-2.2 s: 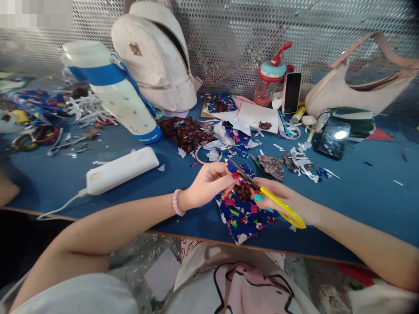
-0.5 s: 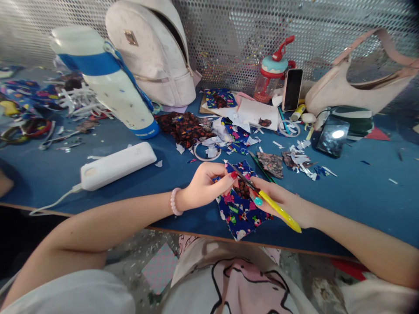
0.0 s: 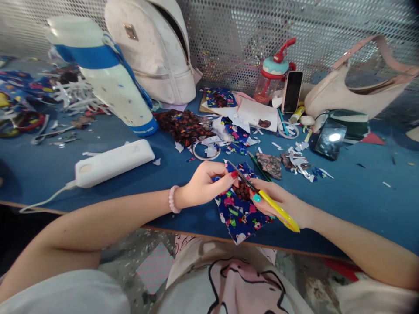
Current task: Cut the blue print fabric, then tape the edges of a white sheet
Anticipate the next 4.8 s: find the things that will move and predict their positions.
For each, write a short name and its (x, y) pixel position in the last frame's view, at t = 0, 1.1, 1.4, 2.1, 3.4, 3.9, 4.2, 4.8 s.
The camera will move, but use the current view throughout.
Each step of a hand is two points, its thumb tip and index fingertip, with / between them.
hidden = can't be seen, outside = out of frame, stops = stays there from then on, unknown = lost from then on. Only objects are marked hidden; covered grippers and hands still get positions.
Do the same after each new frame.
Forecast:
left hand: (244, 174)/(225, 193) (244, 172)/(233, 188) (245, 173)/(230, 191) (243, 172)/(229, 189) stops
right hand: (249, 200)/(257, 201) (255, 198)/(259, 198) (257, 204)/(259, 201) (249, 201)/(255, 196) (248, 198)/(261, 201) (249, 197)/(260, 202) (247, 195)/(258, 198) (246, 192)/(258, 198)

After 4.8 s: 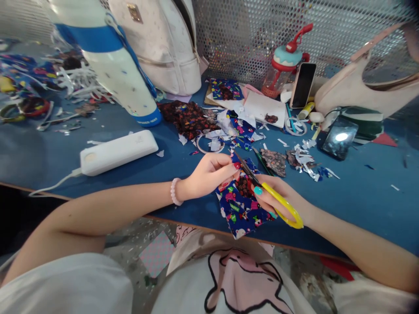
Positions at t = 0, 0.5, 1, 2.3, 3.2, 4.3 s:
yellow and red handled scissors: (264, 186) (264, 186) (263, 186) (264, 191) (262, 193) (261, 194)
left hand: (251, 166)/(230, 183) (247, 165)/(230, 182) (244, 167)/(231, 183) (248, 171)/(233, 187) (250, 170)/(236, 189) (249, 171)/(234, 192)
right hand: (250, 188)/(261, 195) (247, 193)/(263, 196) (247, 193)/(259, 197) (245, 199)/(260, 199) (248, 197)/(256, 204) (245, 198)/(253, 205)

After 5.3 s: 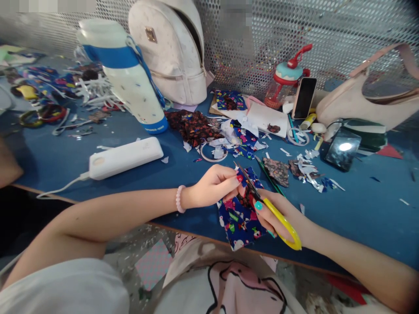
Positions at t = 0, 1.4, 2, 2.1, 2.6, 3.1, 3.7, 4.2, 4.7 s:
yellow and red handled scissors: (264, 201) (265, 204) (264, 203) (264, 203) (266, 201) (269, 204) (268, 205) (266, 203) (285, 190)
left hand: (250, 177)/(238, 200) (248, 179)/(233, 204) (250, 182)/(234, 204) (251, 181)/(234, 204) (248, 180)/(233, 200) (246, 180)/(233, 199) (248, 185)/(234, 204) (251, 184)/(233, 204) (238, 179)/(232, 197)
right hand: (251, 205)/(260, 213) (253, 208)/(258, 214) (251, 208)/(258, 215) (251, 207)/(258, 214) (250, 206)/(262, 210) (256, 207)/(262, 214) (252, 211)/(262, 215) (248, 211)/(259, 213) (271, 184)/(271, 200)

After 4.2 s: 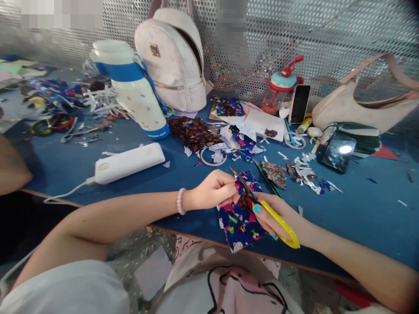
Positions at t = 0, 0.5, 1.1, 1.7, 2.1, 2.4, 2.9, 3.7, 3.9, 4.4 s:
yellow and red handled scissors: (261, 203) (278, 190) (276, 165) (273, 174) (273, 175) (282, 165) (283, 161) stops
left hand: (248, 186)/(232, 206) (236, 182)/(231, 199) (239, 184)/(233, 199) (239, 191)/(227, 200) (240, 192)/(226, 197) (240, 192)/(226, 198) (238, 189)/(230, 196) (243, 179)/(243, 181) (244, 182)/(240, 187) (241, 180)/(240, 184)
right hand: (246, 212)/(257, 214) (267, 185)/(268, 201) (275, 166)/(282, 161) (274, 169)/(268, 160) (275, 169)/(266, 159) (280, 163)/(282, 159) (263, 177)/(254, 172) (254, 182)/(255, 182) (253, 183)/(253, 186) (253, 183)/(250, 186)

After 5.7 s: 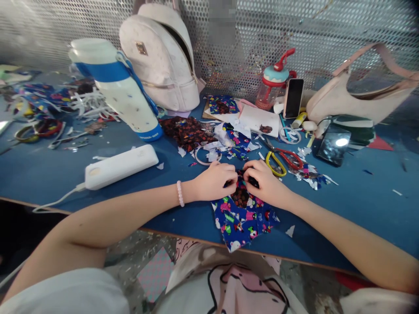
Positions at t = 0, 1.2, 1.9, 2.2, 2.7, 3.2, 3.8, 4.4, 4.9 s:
blue cartoon print fabric with dark patch: (243, 210) (243, 210) (244, 211) (243, 211) (241, 210) (242, 207) (242, 201) (242, 199) (243, 197)
green craft knife: (253, 181) (252, 182) (252, 182) (253, 182) (252, 181) (253, 179) (255, 172) (257, 166) (257, 166)
left hand: (235, 183)/(230, 188) (231, 182)/(236, 182) (233, 184)/(236, 184) (232, 185)/(236, 186) (227, 181)/(235, 185) (220, 207)/(235, 189) (220, 210)/(239, 188) (219, 210)/(237, 185) (220, 207)/(237, 187)
right hand: (247, 181)/(247, 184) (247, 182)/(246, 184) (247, 182)/(246, 184) (246, 181)/(246, 184) (247, 181)/(246, 184) (247, 179)/(246, 184) (249, 178)/(245, 181) (258, 172)/(255, 169) (261, 171)/(253, 166)

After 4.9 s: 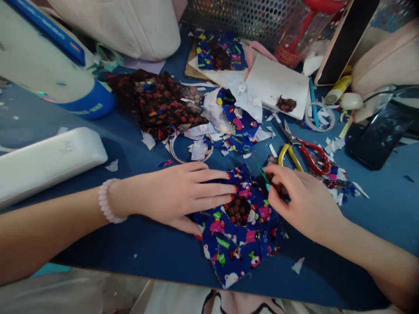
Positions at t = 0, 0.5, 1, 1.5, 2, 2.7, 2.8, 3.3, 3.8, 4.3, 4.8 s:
green craft knife: (270, 181) (267, 177) (252, 180) (252, 175) (253, 179) (250, 177) (250, 178) (249, 178) (248, 178) (250, 176) (267, 183)
left hand: (205, 237)/(233, 207) (204, 237)/(232, 212) (205, 236)/(232, 205) (205, 235)/(230, 205) (204, 236)/(232, 203) (203, 232)/(236, 202) (205, 229)/(237, 205) (212, 198)/(233, 197) (213, 199)/(230, 199) (212, 199)/(230, 202) (213, 200)/(229, 202)
right hand: (273, 183)/(260, 173) (273, 183)/(262, 178) (250, 188)/(249, 190) (251, 183)/(257, 190) (250, 188)/(256, 195) (249, 188)/(257, 193) (249, 187)/(258, 192) (249, 188)/(258, 193) (248, 188)/(258, 193) (249, 186)/(257, 192) (272, 182)/(268, 184)

